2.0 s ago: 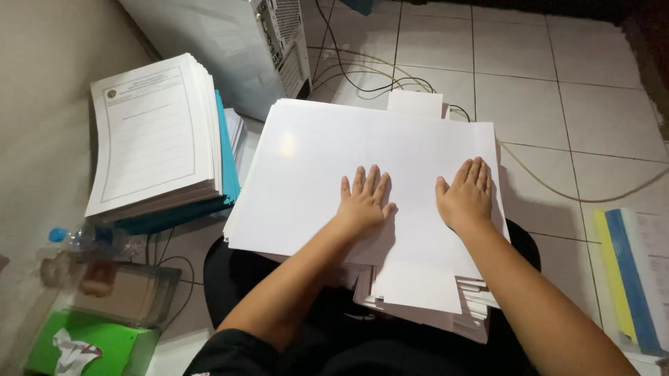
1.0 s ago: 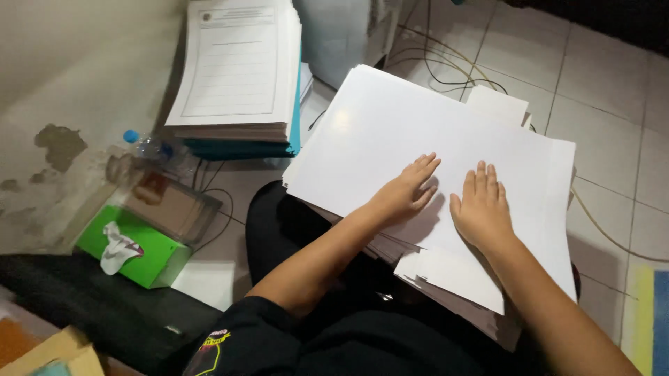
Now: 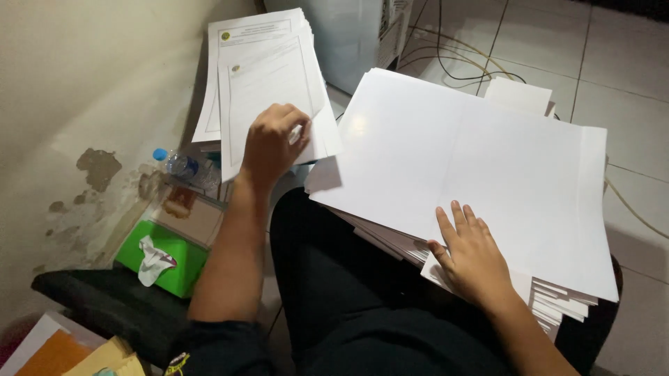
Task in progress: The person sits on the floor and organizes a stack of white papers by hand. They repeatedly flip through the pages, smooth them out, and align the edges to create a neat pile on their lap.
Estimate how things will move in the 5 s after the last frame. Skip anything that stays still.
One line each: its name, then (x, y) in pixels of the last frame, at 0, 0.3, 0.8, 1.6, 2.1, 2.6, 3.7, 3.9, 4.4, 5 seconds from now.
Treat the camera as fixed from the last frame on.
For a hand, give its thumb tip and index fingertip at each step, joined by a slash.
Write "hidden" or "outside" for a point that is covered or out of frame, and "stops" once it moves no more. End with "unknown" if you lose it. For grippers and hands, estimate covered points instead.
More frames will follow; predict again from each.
printed letterhead sheet: (274, 104) (281, 117) (494, 191) (522, 184) (523, 183) (525, 172) hidden hidden hidden hidden
stack of white paper folders with flaps: (465, 178) (465, 178) (424, 169) (441, 174) (444, 173) (445, 166) (451, 173) (452, 177) (453, 176) (447, 170)
left hand: (305, 125)/(306, 127) (299, 170)/(316, 140) (511, 261)/(542, 247) (454, 188)/(460, 157) (451, 196)/(458, 167) (452, 188)/(458, 163) (463, 137)/(467, 118) (463, 142)/(466, 122) (464, 139)/(464, 123) (475, 147)/(477, 128)
right hand: (425, 242)/(439, 213) (429, 240)/(439, 214) (576, 252)/(583, 216) (605, 258)/(602, 226) (580, 240)/(602, 221) (631, 192)/(554, 175) (444, 211)/(441, 181) (480, 220)/(469, 186) (564, 278)/(557, 240) (544, 221)/(581, 206)

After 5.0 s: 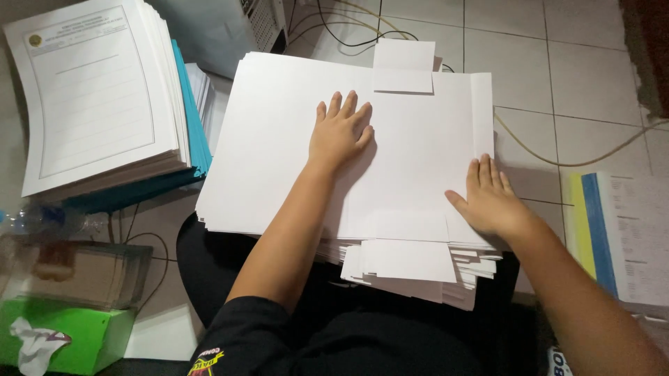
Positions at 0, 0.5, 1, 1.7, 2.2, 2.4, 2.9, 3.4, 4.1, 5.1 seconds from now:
left hand: (370, 128)/(368, 106) (377, 131)/(371, 107) (380, 137)/(378, 110) (377, 145)/(378, 116) (379, 145)/(379, 116) (368, 137)/(364, 106) (356, 129)/(353, 105) (354, 124)/(350, 101) (383, 156)/(381, 131) (353, 192)/(359, 163)
right hand: (448, 187)/(477, 163) (442, 110)/(456, 91) (434, 229)/(448, 181) (432, 252)/(434, 237) (379, 257)/(383, 214) (388, 172)/(411, 138) (375, 83)/(397, 70) (425, 102)/(453, 90) (379, 260)/(395, 209) (357, 249)/(376, 197)

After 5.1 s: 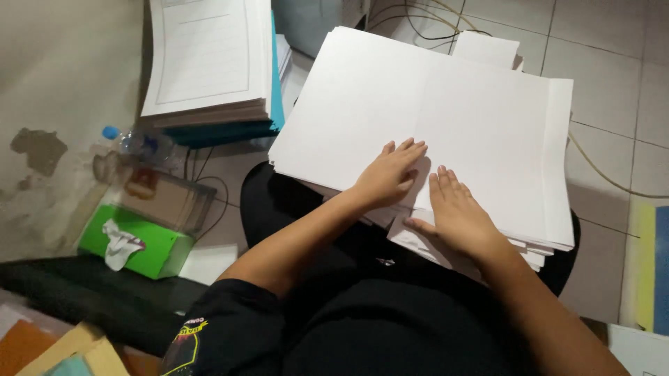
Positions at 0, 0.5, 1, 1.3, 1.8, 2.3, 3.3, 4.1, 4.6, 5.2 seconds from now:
printed letterhead sheet: (204, 47) (203, 43) (224, 71) (237, 86) (483, 148) (483, 147) (487, 133) hidden hidden hidden
stack of white paper folders with flaps: (429, 141) (429, 141) (429, 141) (429, 141) (411, 130) (414, 138) (410, 127) (431, 137) (424, 137) (418, 138)
left hand: (411, 170)/(422, 144) (254, 106)/(245, 84) (268, 115)/(265, 107) (272, 124)/(285, 100) (482, 238)/(505, 193) (423, 154)/(428, 118) (420, 150)/(423, 119) (318, 62)/(330, 29) (433, 105)/(440, 86) (436, 106)/(439, 87)
right hand: (405, 222)/(431, 179) (359, 200)/(383, 159) (359, 199)/(382, 158) (371, 182)/(382, 157) (522, 209)/(525, 181) (540, 209)/(563, 182) (583, 158)/(517, 136) (403, 162)/(416, 135) (444, 170)/(435, 142) (543, 236)/(529, 191)

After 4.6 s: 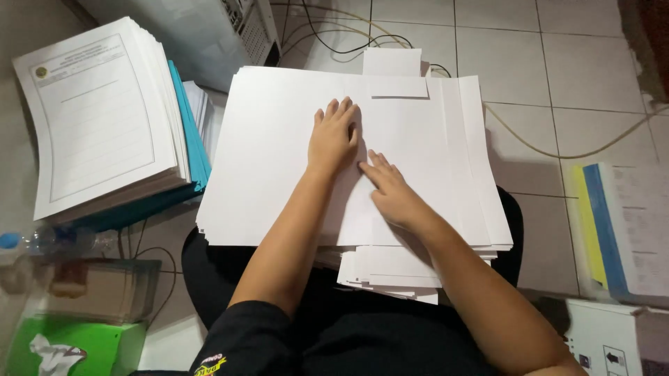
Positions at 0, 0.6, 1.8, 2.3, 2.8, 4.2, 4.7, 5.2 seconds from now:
stack of white paper folders with flaps: (355, 162) (346, 169) (350, 160) (350, 164) (353, 171) (328, 159) (336, 154) (346, 181)
left hand: (355, 130)/(357, 110) (357, 132)/(356, 112) (365, 133)/(360, 111) (374, 139)/(368, 115) (375, 147)/(372, 120) (363, 135)/(358, 110) (356, 130)/(349, 108) (430, 258)/(430, 215)
right hand: (378, 196)/(364, 168) (481, 247)/(460, 202) (431, 107)/(445, 87) (431, 243)/(428, 195) (442, 262)/(426, 257) (379, 96)/(403, 77) (382, 99)/(410, 83) (423, 155)/(459, 138)

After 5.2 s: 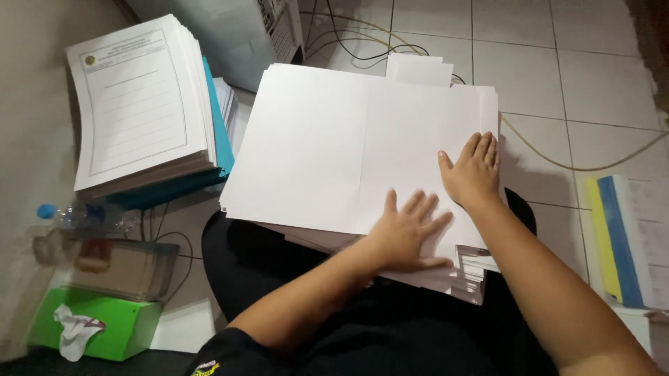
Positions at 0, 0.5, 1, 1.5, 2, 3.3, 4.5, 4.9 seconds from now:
printed letterhead sheet: (134, 104) (134, 104) (134, 104) (136, 100) (162, 136) (433, 156) (425, 148) (388, 125)
stack of white paper folders with flaps: (366, 157) (366, 157) (366, 157) (366, 157) (366, 157) (360, 157) (341, 157) (342, 164)
left hand: (447, 248)/(447, 208) (438, 257)/(440, 236) (218, 145)/(202, 130) (178, 154)/(175, 144) (207, 182)/(214, 153) (371, 190)/(370, 148) (370, 179)/(371, 148) (357, 166)/(366, 140)
right hand: (442, 151)/(477, 136) (371, 177)/(376, 147) (335, 174)/(340, 144) (337, 174)/(339, 145) (336, 172)/(338, 145) (487, 200)/(483, 175) (501, 135)/(449, 143) (360, 163)/(374, 141)

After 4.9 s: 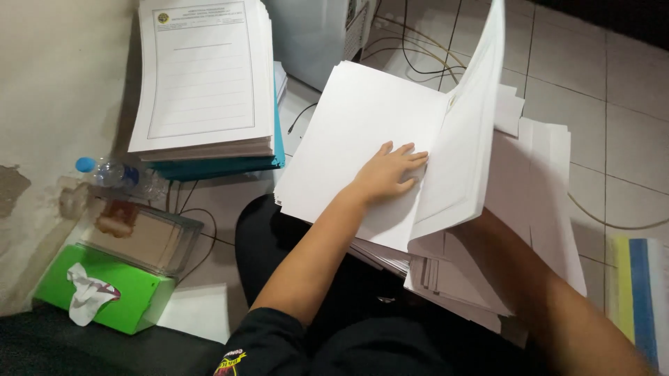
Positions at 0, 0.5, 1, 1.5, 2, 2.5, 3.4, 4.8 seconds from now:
stack of white paper folders with flaps: (423, 178) (433, 181) (427, 180) (424, 176) (420, 176) (419, 174) (417, 174) (401, 159)
left hand: (414, 179)/(427, 155) (346, 130)/(345, 108) (430, 148)/(439, 130) (433, 148)/(440, 133) (432, 148)/(438, 133) (433, 148)/(440, 134) (438, 151)/(437, 130) (399, 130)/(396, 111)
right hand: (426, 179)/(437, 159) (414, 203)/(422, 165) (440, 198)/(438, 160) (521, 272)/(520, 241) (522, 283)/(532, 252) (528, 292)/(531, 254) (503, 201)/(527, 180) (511, 185)/(515, 189)

